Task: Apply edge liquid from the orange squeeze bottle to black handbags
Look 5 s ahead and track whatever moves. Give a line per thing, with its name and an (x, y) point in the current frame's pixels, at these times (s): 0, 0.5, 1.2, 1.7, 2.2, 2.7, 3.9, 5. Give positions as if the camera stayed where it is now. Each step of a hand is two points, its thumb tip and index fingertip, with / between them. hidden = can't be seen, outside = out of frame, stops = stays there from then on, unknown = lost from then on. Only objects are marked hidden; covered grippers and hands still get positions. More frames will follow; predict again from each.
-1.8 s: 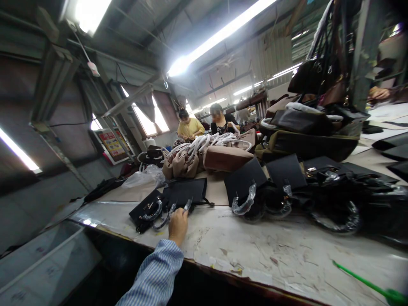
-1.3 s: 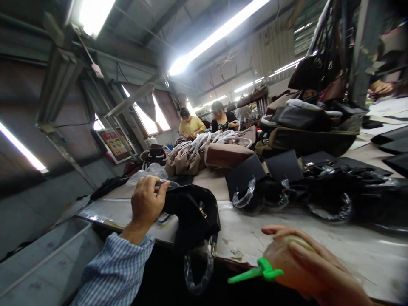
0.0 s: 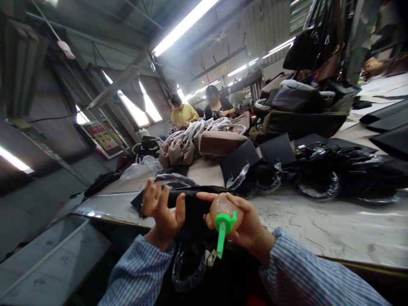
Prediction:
orange squeeze bottle with green nozzle: (225, 212) (183, 248) (228, 201) (247, 210) (255, 209) (279, 221) (391, 250) (365, 234)
black handbag with plastic-wrapped handles: (193, 211) (211, 203) (191, 196) (208, 200) (212, 201) (214, 195) (257, 266) (252, 270)
left hand: (182, 195)/(171, 188) (202, 242)/(201, 226) (193, 212)/(191, 219) (206, 218)/(199, 191) (197, 195)/(198, 189) (192, 184)/(197, 169) (266, 220)/(262, 217) (265, 223)/(258, 219)
right hand: (225, 192)/(199, 195) (194, 225)/(170, 219) (223, 183)/(212, 186) (241, 190)/(218, 189) (248, 192)/(225, 191) (272, 199)/(247, 197) (392, 234)/(373, 228) (356, 227)/(349, 219)

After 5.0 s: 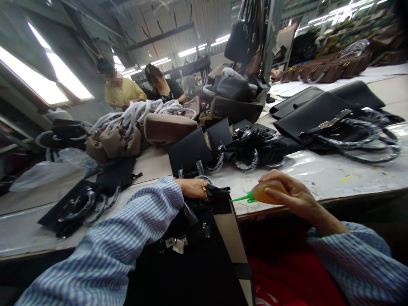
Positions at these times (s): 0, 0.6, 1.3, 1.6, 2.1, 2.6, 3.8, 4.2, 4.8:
orange squeeze bottle with green nozzle: (268, 192) (266, 192) (268, 205) (270, 206) (271, 215) (273, 227) (280, 226) (280, 230) (280, 235)
right hand: (264, 189)/(261, 184) (264, 190)/(261, 184) (265, 203)/(261, 197) (267, 207)/(263, 199) (268, 214)/(263, 206) (271, 226)/(265, 216) (279, 230)/(275, 218) (278, 229)/(272, 218) (277, 240)/(271, 229)

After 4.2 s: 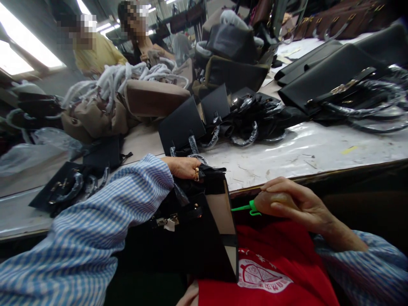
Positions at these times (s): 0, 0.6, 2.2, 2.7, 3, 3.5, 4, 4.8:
orange squeeze bottle with green nozzle: (273, 204) (272, 208) (283, 215) (326, 199) (309, 188) (281, 177) (273, 189) (271, 190)
black handbag with plastic-wrapped handles: (185, 231) (185, 231) (174, 229) (190, 184) (198, 162) (199, 167) (200, 170) (201, 172)
left hand: (202, 183)/(196, 181) (202, 183)/(196, 181) (174, 182)/(177, 189) unknown
right hand: (270, 203)/(266, 193) (269, 213)/(264, 203) (286, 212)/(276, 203) (342, 187)/(318, 181) (317, 179)/(305, 173) (281, 174)/(281, 168) (271, 184)/(269, 178) (269, 186)/(267, 180)

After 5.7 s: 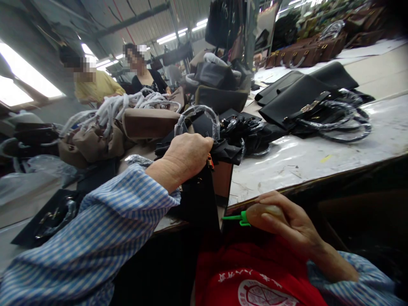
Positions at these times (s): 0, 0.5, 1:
orange squeeze bottle with green nozzle: (265, 217) (266, 213) (268, 228)
left hand: (201, 149)/(202, 150) (199, 151)/(198, 151) (188, 156)/(194, 150)
right hand: (262, 214)/(259, 205) (266, 217)/(265, 206) (269, 226)/(265, 214)

